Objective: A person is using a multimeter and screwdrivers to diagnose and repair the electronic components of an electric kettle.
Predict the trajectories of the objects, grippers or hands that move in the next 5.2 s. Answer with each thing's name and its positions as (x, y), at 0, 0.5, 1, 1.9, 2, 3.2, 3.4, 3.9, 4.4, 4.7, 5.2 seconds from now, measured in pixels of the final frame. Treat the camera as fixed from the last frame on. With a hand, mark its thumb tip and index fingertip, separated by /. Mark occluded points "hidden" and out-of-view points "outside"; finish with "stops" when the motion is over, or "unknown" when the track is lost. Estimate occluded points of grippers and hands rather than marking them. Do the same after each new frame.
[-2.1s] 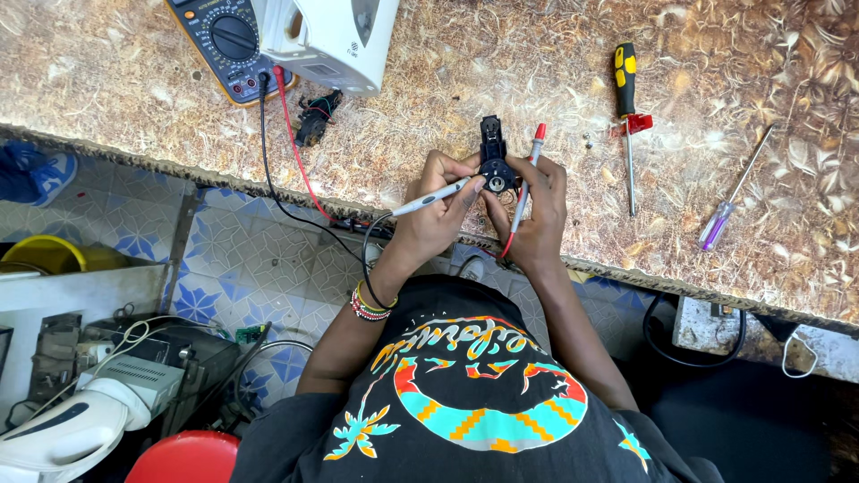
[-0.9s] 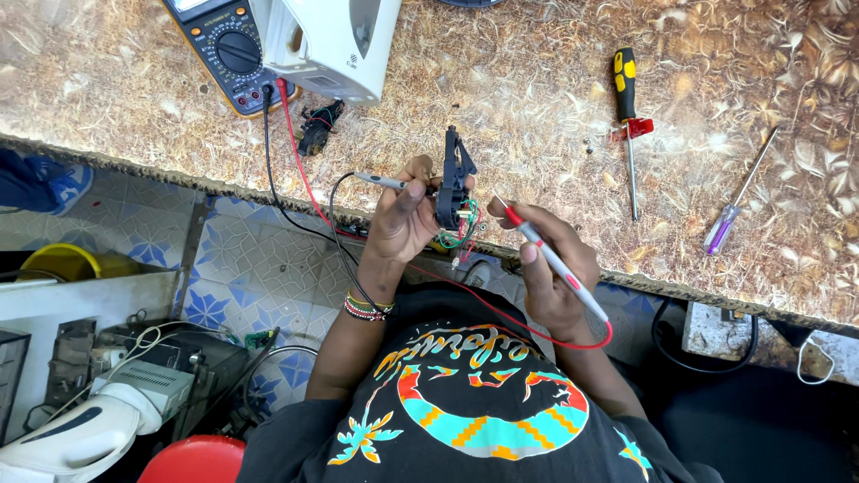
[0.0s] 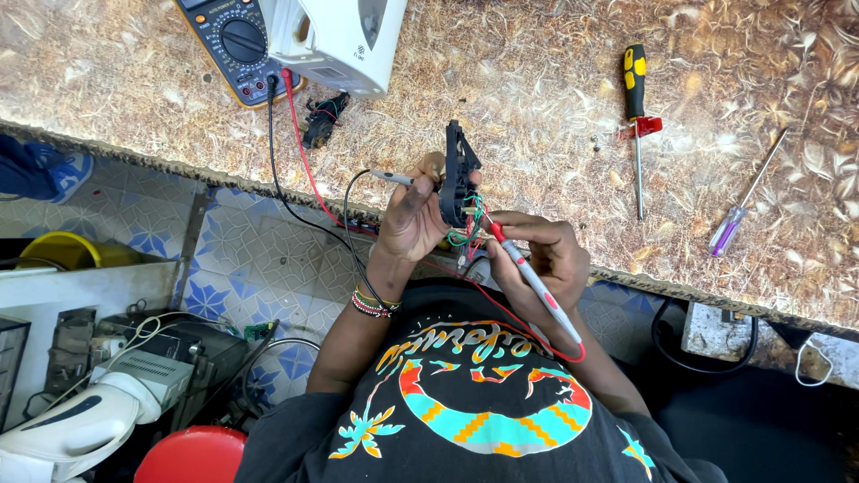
black kettle switch and connector assembly: (456, 177) (460, 174) (461, 175) (492, 163) (491, 163) (495, 158) (499, 158) (518, 153) (509, 154) (508, 153) (499, 158)
grey multimeter probe with black lead: (403, 180) (404, 179) (405, 179) (399, 185) (402, 180) (425, 216) (424, 217) (437, 225) (441, 216) (445, 217) (423, 204)
grey multimeter probe with red tip and lead: (536, 282) (537, 279) (538, 280) (548, 246) (552, 248) (557, 232) (560, 227) (569, 228) (555, 233) (548, 235) (532, 242)
left hand: (428, 180)/(436, 174) (434, 176)/(439, 170) (436, 176)/(439, 168) (454, 179)/(446, 174) (450, 178)/(444, 173) (480, 184)/(479, 185) (485, 186)/(489, 175) (488, 201)/(493, 174) (500, 191)/(494, 170) (500, 191)/(493, 172) (484, 182)/(483, 172)
right hand: (488, 246)/(510, 231) (490, 240)/(512, 227) (492, 239)/(511, 228) (509, 204)/(523, 174) (526, 200)/(522, 180) (512, 196)/(530, 170) (514, 198)/(531, 171) (529, 196)/(551, 174) (516, 199)/(540, 178) (505, 193)/(534, 173) (495, 199)/(523, 176)

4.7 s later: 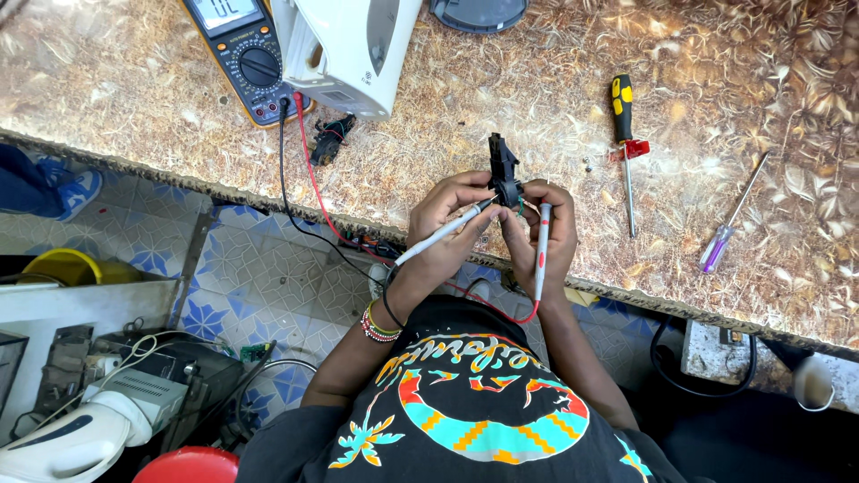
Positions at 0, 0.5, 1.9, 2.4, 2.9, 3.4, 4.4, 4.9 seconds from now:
black kettle switch and connector assembly: (503, 172) (495, 177) (472, 168) stops
grey multimeter probe with black lead: (444, 231) (423, 220) (394, 216) (398, 217) (393, 219) stops
grey multimeter probe with red tip and lead: (542, 250) (527, 255) (525, 258) (527, 257) (523, 266) stops
left hand: (496, 207)/(489, 189) (481, 199)/(480, 190) (457, 191)/(458, 186) (461, 194)/(463, 188) (453, 201)/(455, 195) stops
right hand: (501, 209)/(528, 191) (492, 214)/(518, 193) (493, 214)/(506, 205) stops

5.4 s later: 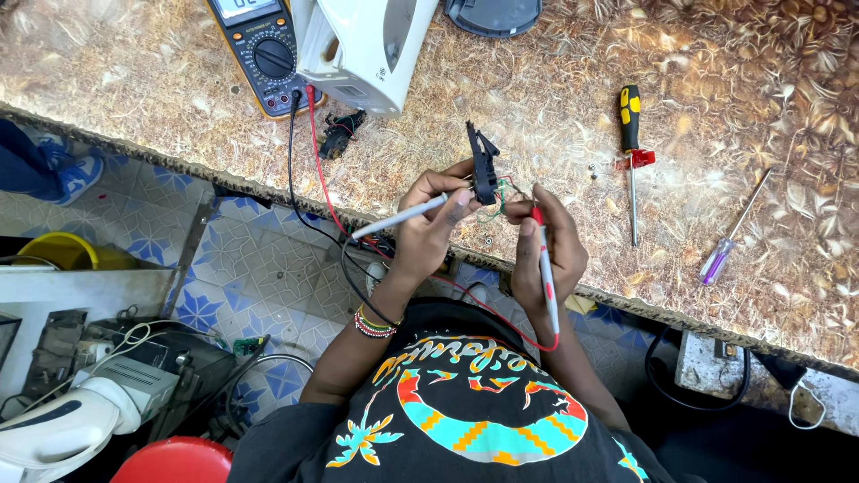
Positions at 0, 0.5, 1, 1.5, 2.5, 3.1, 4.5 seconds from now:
black kettle switch and connector assembly: (482, 165) (487, 165) (498, 168) (487, 172) (482, 166) (488, 169) (521, 173)
grey multimeter probe with black lead: (403, 215) (417, 227) (413, 223) (409, 219) (407, 220) (413, 227) (437, 260)
grey multimeter probe with red tip and lead: (546, 268) (539, 245) (554, 244) (544, 248) (545, 257) (509, 256) (575, 248)
left hand: (467, 197)/(467, 190) (473, 198)/(473, 188) (477, 198)/(476, 189) (475, 196)/(465, 188) (468, 188)/(460, 183) (473, 190)/(465, 187) (476, 236)/(493, 214)
right hand: (528, 221)/(536, 189) (506, 202)/(518, 198) (520, 199)/(532, 196) (506, 206)/(523, 198) (512, 212)/(538, 199) (483, 212)/(515, 206) (534, 207)/(560, 197)

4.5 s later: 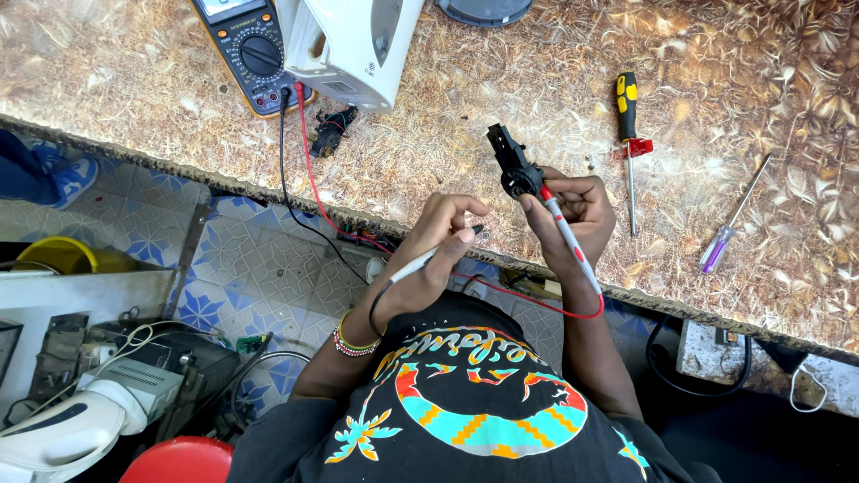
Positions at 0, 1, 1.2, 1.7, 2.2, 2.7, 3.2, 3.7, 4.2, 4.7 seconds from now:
black kettle switch and connector assembly: (514, 164) (511, 166) (510, 166) (507, 191) (505, 200) (508, 209) (512, 212) (513, 243) (513, 255) (516, 253)
grey multimeter probe with black lead: (429, 256) (455, 236) (455, 237) (438, 245) (432, 248) (429, 245) (427, 255) (412, 283) (405, 303) (409, 305)
grey multimeter probe with red tip and lead: (570, 239) (576, 243) (579, 243) (567, 250) (563, 253) (579, 253) (591, 261) (596, 296) (612, 307) (630, 287)
left hand: (468, 230)/(486, 207) (503, 213)/(506, 195) (503, 209)/(508, 195) (494, 212)/(488, 211) (487, 216)/(483, 214) (489, 226)/(485, 223) (500, 230)/(488, 229) (500, 255)/(477, 262) (499, 272)/(481, 277) (499, 266)/(483, 274)
right hand: (528, 198)/(555, 188) (527, 203)/(555, 189) (526, 204)/(554, 190) (511, 217)/(539, 196) (507, 224)/(531, 204) (515, 229)/(537, 205) (525, 238)/(548, 211) (519, 269)/(547, 236) (524, 278)/(552, 248) (545, 254)/(565, 243)

